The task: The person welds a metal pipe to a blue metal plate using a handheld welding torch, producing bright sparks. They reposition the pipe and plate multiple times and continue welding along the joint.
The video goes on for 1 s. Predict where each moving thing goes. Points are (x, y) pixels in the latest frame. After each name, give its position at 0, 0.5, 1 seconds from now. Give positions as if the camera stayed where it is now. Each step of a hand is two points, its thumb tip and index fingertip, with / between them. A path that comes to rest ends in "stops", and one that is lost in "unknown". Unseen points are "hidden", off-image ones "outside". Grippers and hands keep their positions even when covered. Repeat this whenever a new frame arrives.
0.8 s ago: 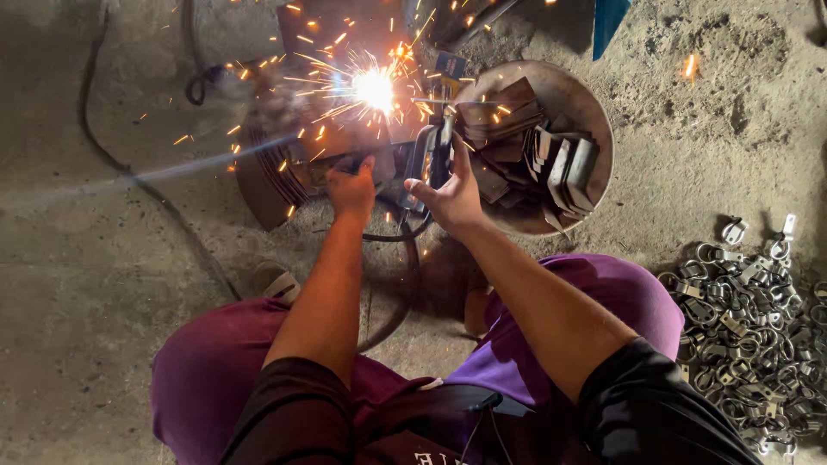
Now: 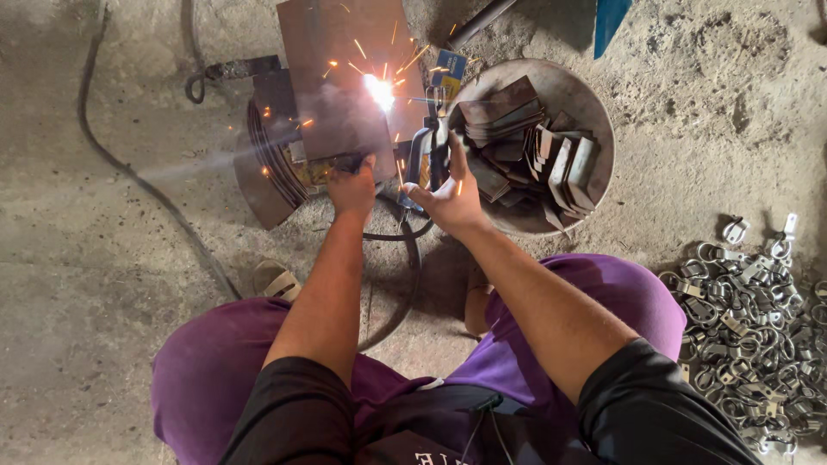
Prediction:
black welding electrode holder with rod: (430, 158) (431, 141) (362, 210)
left hand: (372, 157)/(371, 159) (376, 159)/(371, 161) (392, 171)/(390, 176)
right hand: (408, 187)/(443, 131) (410, 172)/(453, 111) (398, 238)/(367, 197)

